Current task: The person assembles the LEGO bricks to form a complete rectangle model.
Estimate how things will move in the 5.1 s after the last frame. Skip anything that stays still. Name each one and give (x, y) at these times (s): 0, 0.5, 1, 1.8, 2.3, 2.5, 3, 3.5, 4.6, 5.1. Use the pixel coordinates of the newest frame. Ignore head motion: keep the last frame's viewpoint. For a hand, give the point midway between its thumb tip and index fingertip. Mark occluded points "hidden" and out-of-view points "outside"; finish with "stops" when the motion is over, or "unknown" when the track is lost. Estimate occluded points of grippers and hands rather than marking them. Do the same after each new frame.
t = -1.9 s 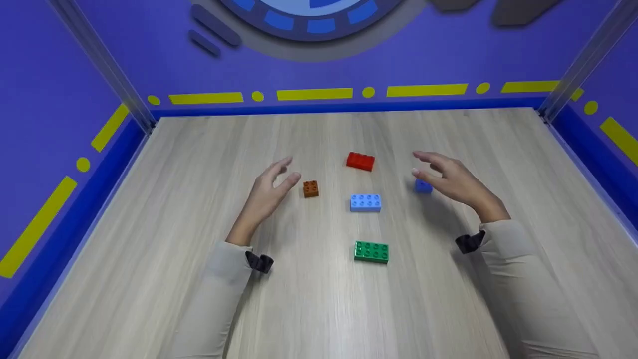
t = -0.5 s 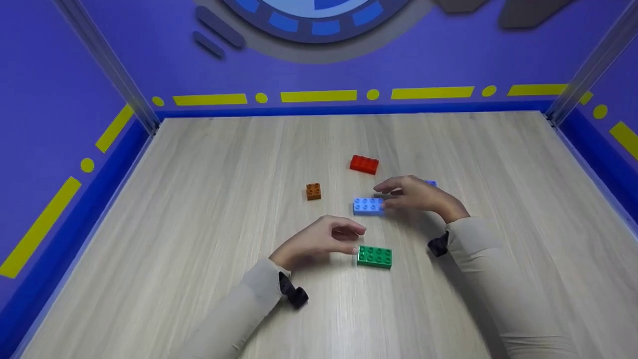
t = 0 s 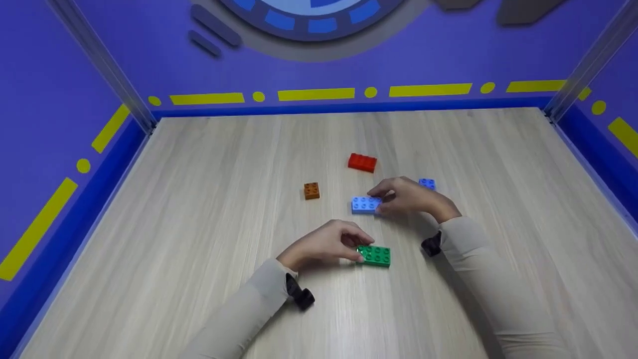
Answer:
green 2x4 LEGO brick: (374, 255) (374, 256) (367, 250) (356, 237) (353, 231) (352, 229) (351, 224) (352, 221) stops
light blue 2x4 LEGO brick: (367, 204) (367, 205) (368, 206) (373, 208) (378, 209) (380, 211) (381, 213) stops
left hand: (371, 254) (371, 256) (365, 250) (355, 238) (351, 232) (351, 230) (349, 226) (350, 222) stops
right hand: (376, 208) (376, 209) (379, 209) (383, 212) (388, 214) (389, 216) (391, 217) (391, 219) stops

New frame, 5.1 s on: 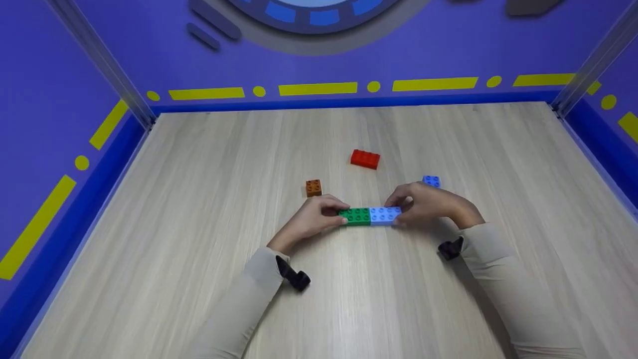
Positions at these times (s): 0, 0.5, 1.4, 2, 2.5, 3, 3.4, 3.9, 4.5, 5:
right hand: (395, 220) (394, 221) (388, 209) (387, 178) (381, 165) (375, 162) (374, 164) (374, 166) (376, 170) (376, 173)

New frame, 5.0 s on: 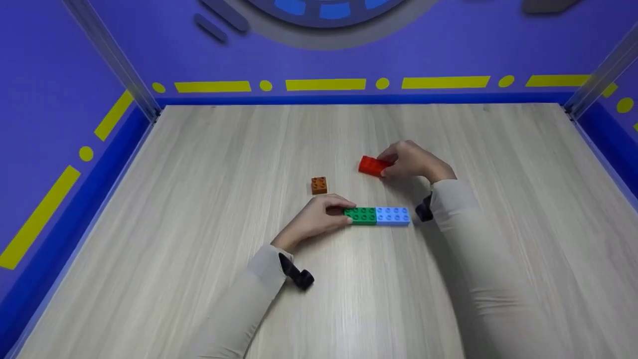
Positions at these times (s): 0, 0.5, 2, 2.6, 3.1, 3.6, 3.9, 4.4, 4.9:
red 2x4 LEGO brick: (374, 167) (378, 172) (382, 185) (380, 194) (379, 199) (379, 204) (379, 207) stops
right hand: (383, 172) (388, 176) (392, 191) (392, 199) (391, 203) (391, 211) stops

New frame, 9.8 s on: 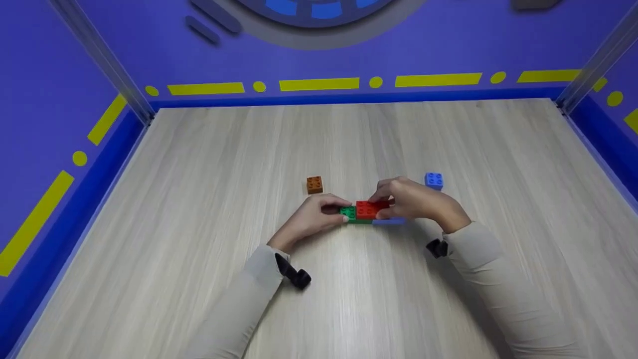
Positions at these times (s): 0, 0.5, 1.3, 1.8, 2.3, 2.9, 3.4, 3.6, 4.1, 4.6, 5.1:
left hand: (354, 215) (353, 216) (353, 215) (350, 211) (340, 198) (323, 186) (321, 187) (322, 187) (323, 190) (324, 193) (327, 194)

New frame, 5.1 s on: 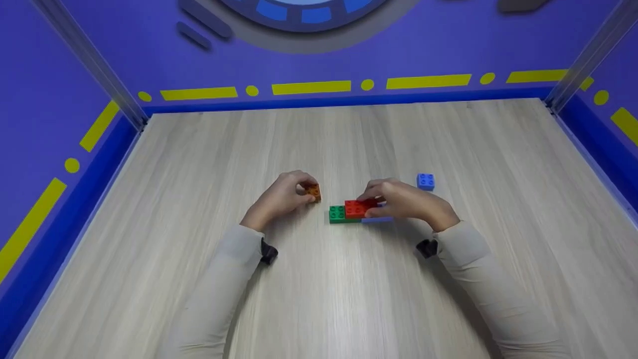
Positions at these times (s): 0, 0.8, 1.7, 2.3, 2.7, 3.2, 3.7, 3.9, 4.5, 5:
orange-brown 2x2 LEGO brick: (313, 193) (322, 193) (332, 199) (334, 204) (337, 207) stops
left hand: (320, 196) (330, 197) (340, 204) (343, 209) stops

